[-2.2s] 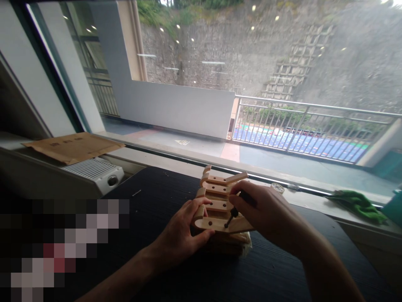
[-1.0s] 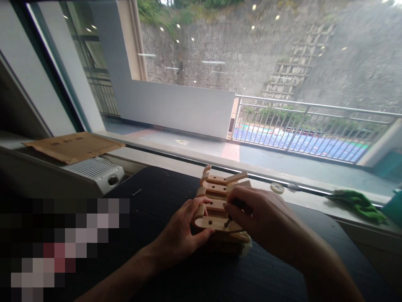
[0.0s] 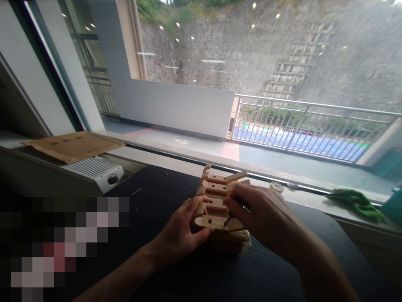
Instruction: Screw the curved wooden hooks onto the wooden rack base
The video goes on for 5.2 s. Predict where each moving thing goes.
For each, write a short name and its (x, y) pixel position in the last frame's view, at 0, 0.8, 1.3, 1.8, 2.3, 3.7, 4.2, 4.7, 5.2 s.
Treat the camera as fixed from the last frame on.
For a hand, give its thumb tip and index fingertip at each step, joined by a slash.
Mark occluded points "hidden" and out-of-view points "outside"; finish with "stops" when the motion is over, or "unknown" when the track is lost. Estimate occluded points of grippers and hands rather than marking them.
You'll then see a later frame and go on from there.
right hand: (229, 200)/(239, 212) (227, 212)/(231, 219) (230, 190)/(239, 202) (226, 209)/(233, 216) (231, 193)/(240, 203) (232, 201)/(240, 210) (235, 199)/(242, 208) (235, 201)/(245, 212) (238, 206)/(241, 213)

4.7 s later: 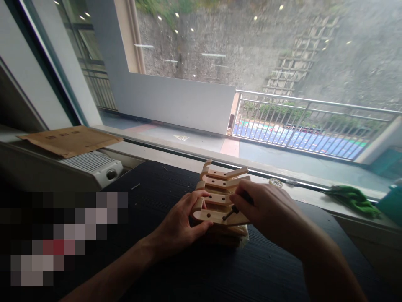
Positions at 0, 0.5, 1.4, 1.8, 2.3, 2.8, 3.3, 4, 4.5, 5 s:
right hand: (234, 196)/(244, 207) (237, 201)/(240, 207) (235, 198)/(236, 200) (237, 192)/(243, 200) (235, 194)/(239, 199) (227, 191)/(234, 198) (233, 190)/(240, 198) (233, 188)/(238, 196) (234, 193)/(237, 198) (234, 187)/(240, 196)

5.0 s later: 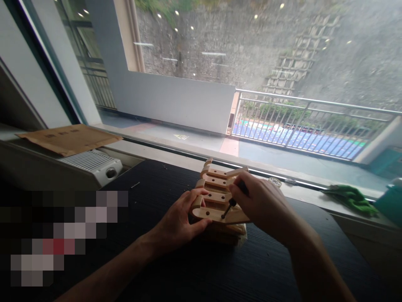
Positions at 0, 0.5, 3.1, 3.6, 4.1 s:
right hand: (233, 185)/(239, 194) (232, 185)/(237, 192) (236, 207)/(239, 210) (239, 203)/(238, 214) (236, 206)/(241, 216)

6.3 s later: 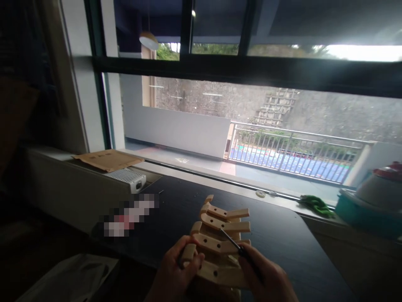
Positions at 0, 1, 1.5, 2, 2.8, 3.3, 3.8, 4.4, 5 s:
wooden rack with curved hooks: (219, 249) (223, 278) (223, 296) outside (224, 295) (228, 299) (237, 295) (234, 300) (235, 290)
black-handled screwdriver: (241, 250) outside outside outside outside outside outside outside outside
left hand: (201, 254)/(199, 249) outside/(186, 277) outside/(198, 295) outside outside outside/(205, 298) outside/(210, 297) outside/(208, 297) outside/(211, 291)
right hand: (242, 260)/(235, 250) outside outside outside outside outside outside outside outside

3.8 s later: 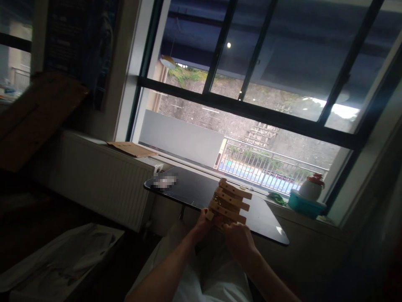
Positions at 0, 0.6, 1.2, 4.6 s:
wooden rack with curved hooks: (228, 206) (227, 207) (227, 207) (218, 211)
black-handled screwdriver: (224, 226) (226, 228) (225, 228) (230, 234)
left hand: (215, 212)/(215, 210) (214, 211)/(215, 209) (215, 213)/(215, 210) (213, 223)/(217, 226)
right hand: (227, 231)/(227, 232) (225, 239)/(228, 233) (223, 238)/(225, 230) (234, 236)/(227, 235)

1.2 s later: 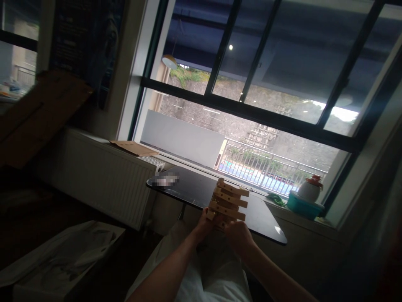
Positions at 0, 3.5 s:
wooden rack with curved hooks: (227, 206) (218, 210)
left hand: (216, 211)/(216, 208) (214, 221)/(217, 224)
right hand: (223, 235)/(225, 228) (234, 234)/(227, 232)

